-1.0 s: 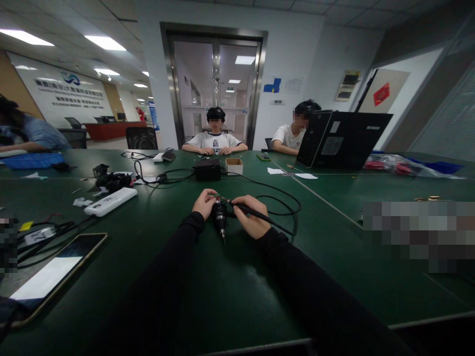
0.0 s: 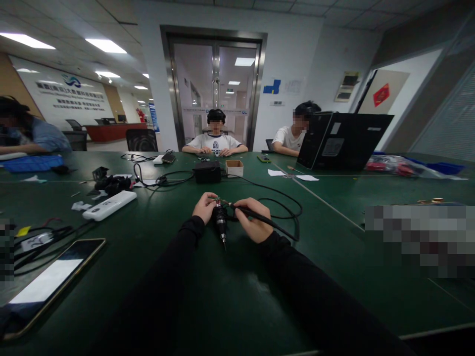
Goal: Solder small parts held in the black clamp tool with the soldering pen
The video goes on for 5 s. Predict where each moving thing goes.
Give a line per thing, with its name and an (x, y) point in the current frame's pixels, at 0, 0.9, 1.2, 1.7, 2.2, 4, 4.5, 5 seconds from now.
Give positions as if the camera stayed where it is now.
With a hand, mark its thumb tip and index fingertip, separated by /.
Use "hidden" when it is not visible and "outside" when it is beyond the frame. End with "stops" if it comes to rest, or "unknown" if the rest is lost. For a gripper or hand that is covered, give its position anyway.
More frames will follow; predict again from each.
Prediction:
black clamp tool: (220, 222) (220, 222) (220, 222) (220, 222) (220, 222) (170, 203) (129, 204) (143, 206)
left hand: (216, 203)/(216, 198) (217, 203)/(216, 198) (217, 203)/(216, 200) (214, 202)/(217, 203) (210, 202)/(214, 199) (177, 208)/(167, 197) (135, 208)/(119, 198) (153, 207)/(138, 200)

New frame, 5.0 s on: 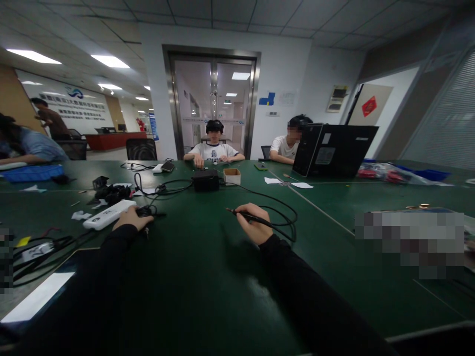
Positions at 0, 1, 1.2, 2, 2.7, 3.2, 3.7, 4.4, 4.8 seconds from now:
black clamp tool: (143, 215) (218, 230) stops
black soldering pen: (250, 217) (252, 214) (252, 215) (245, 220) (242, 223) (244, 222) (245, 222) (243, 224) (242, 225)
left hand: (152, 216)/(138, 209) (210, 205)/(207, 209) (212, 209)/(215, 213) (213, 211)/(214, 207) stops
right hand: (240, 214)/(236, 214) (242, 211)/(238, 212) (241, 211)/(238, 212) (234, 217)/(230, 216) (232, 220)/(226, 217) stops

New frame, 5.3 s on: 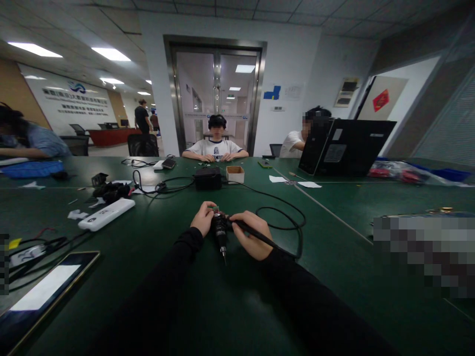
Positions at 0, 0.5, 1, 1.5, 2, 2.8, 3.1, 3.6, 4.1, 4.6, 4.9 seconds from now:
black clamp tool: (220, 233) (220, 233) (220, 233) (220, 233) (220, 233) (220, 237) (221, 229) (152, 211) (141, 211) (131, 211) (138, 212)
black soldering pen: (248, 228) (249, 227) (247, 229) (249, 228) (250, 227) (257, 220) stops
left hand: (213, 212)/(215, 206) (213, 212)/(215, 206) (213, 212)/(216, 206) (214, 212)/(215, 207) (213, 211)/(215, 207) (222, 212)/(215, 209) (225, 235)/(221, 215) (159, 214)/(149, 201) unknown
right hand: (236, 223)/(230, 221) (236, 223)/(231, 221) (235, 225)/(229, 223) (237, 222)/(231, 221) (238, 222)/(233, 222) (247, 215)/(242, 215) (247, 214)/(243, 215) (246, 216)/(242, 216) stops

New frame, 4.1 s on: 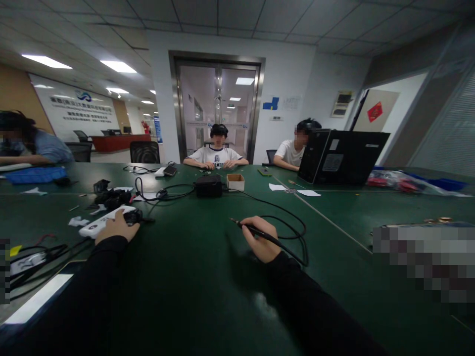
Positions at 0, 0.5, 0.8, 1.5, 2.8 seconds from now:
black clamp tool: (142, 219) (132, 219) (139, 220) (157, 222) (221, 244)

